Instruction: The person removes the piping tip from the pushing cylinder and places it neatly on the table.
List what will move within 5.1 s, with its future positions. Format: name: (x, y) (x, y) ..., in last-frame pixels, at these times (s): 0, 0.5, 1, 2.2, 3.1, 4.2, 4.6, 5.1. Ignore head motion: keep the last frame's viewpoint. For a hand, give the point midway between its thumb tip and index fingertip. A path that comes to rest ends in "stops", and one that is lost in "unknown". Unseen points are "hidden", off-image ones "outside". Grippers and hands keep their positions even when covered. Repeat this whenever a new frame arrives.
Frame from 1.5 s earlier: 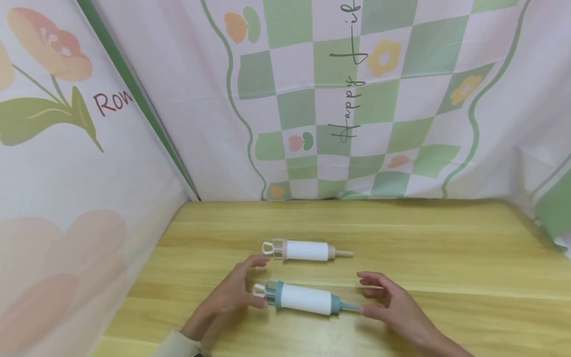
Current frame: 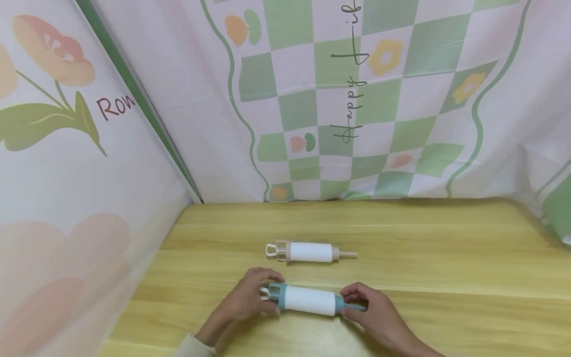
white piping cylinder with teal collar: (303, 299) (303, 300) (308, 290) (329, 284) (331, 290) (327, 290) (326, 291) (322, 289)
teal piping tip: (354, 306) (354, 308) (362, 295) (386, 288) (395, 298) (392, 297) (389, 296) (386, 295)
teal screw ring: (339, 304) (339, 305) (346, 294) (370, 287) (372, 295) (368, 294) (367, 294) (363, 293)
left hand: (294, 296) (294, 297) (298, 287) (321, 282) (323, 287) (318, 286) (317, 285) (313, 284)
right hand: (353, 303) (352, 305) (358, 290) (379, 283) (382, 289) (381, 285) stops

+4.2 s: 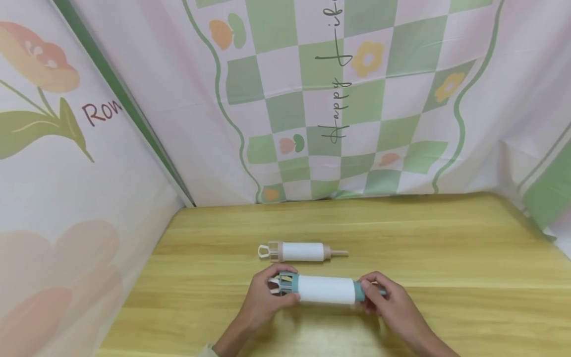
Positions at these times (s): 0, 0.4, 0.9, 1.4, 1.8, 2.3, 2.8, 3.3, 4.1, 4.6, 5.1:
teal piping tip: (381, 293) (378, 292) (375, 291) (375, 291) (370, 290) (377, 290) (371, 290) (377, 291) (376, 291) (367, 289) (367, 289)

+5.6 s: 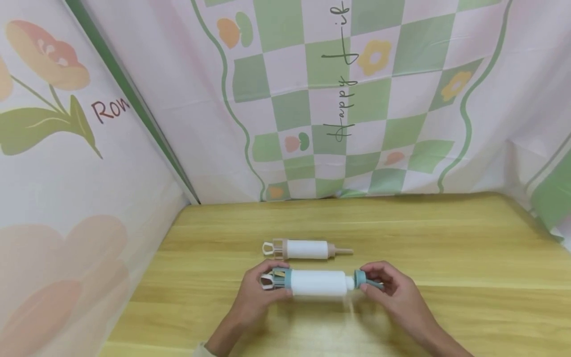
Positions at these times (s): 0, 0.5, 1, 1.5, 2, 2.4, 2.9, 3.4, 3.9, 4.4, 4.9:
teal screw ring: (360, 279) (363, 278) (364, 278) (362, 279) (361, 279) (361, 281) (361, 281) (357, 281) (350, 277) (346, 277) (344, 277)
left hand: (302, 278) (300, 283) (302, 289) (301, 287) (299, 289) (298, 285) (294, 270) (301, 267) (335, 271) (356, 279) (355, 279)
right hand: (373, 277) (377, 277) (379, 277) (377, 278) (376, 279) (376, 281) (376, 280) (372, 279) (366, 276) stops

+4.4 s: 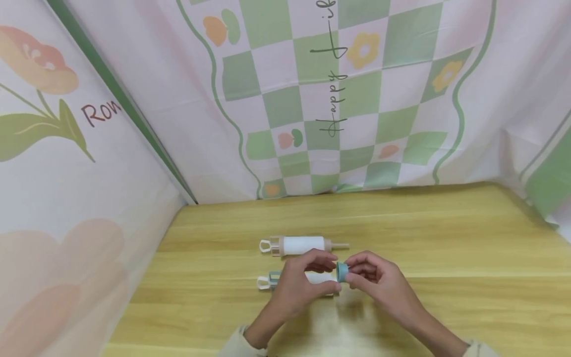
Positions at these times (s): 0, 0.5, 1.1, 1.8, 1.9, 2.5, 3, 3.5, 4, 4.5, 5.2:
teal piping tip: hidden hidden (346, 274) (343, 272) (341, 272) (338, 270) (322, 267) (324, 268) (325, 269) (330, 269) (343, 269)
teal screw ring: (342, 272) (339, 272) (333, 269) (332, 270) (332, 270) (330, 269) (330, 267) (331, 268) (335, 268) (342, 267) (366, 268)
left hand: (351, 272) (350, 273) (343, 270) (344, 271) (344, 270) (341, 269) (341, 267) (342, 269) (340, 271) (339, 271) (348, 272)
right hand: (357, 270) (358, 271) (366, 275) (361, 273) (359, 273) (355, 269) (349, 265) (345, 264) (349, 264) (356, 264) (381, 266)

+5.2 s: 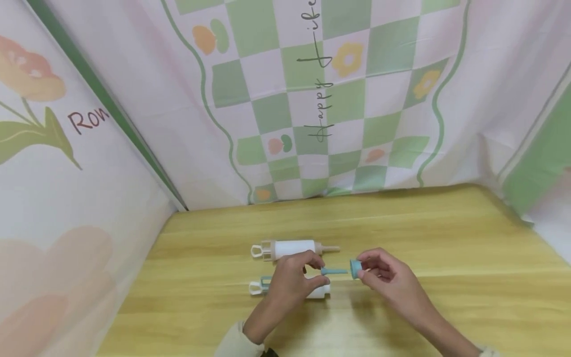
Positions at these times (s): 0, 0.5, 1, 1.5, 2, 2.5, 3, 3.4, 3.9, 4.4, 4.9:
teal piping tip: (333, 271) (344, 274) (367, 279) (376, 283) (380, 289) stops
teal screw ring: (355, 269) (384, 275) (401, 277) (404, 281) (406, 285) stops
left hand: (338, 274) (350, 280) (370, 283) (378, 288) (377, 289) (377, 288) (378, 289) (381, 285) (370, 275) (344, 262) (309, 251)
right hand: (369, 266) (394, 272) (410, 278) (413, 281) (413, 285) (414, 284) (414, 281) (416, 273) (409, 262) (381, 254) (364, 249)

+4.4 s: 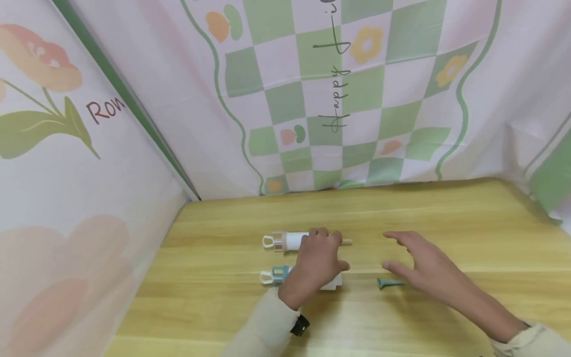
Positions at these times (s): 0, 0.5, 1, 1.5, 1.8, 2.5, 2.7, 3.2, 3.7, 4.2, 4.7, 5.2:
white and pink piping syringe: (296, 240) (296, 240) (296, 240) (296, 240) (296, 240) (296, 240) (296, 240) (296, 240) (305, 239) (306, 240) (306, 237) (308, 232)
left hand: (357, 255) (321, 243) (300, 234) (294, 233) (289, 233) (290, 238) (292, 239) (293, 238) (297, 241) (297, 242) (298, 240) (299, 234)
right hand: (395, 248) (378, 243) (373, 233) (371, 231) (371, 231) (359, 238) (354, 238) (345, 237) (343, 239) (343, 239) (344, 235) (346, 230)

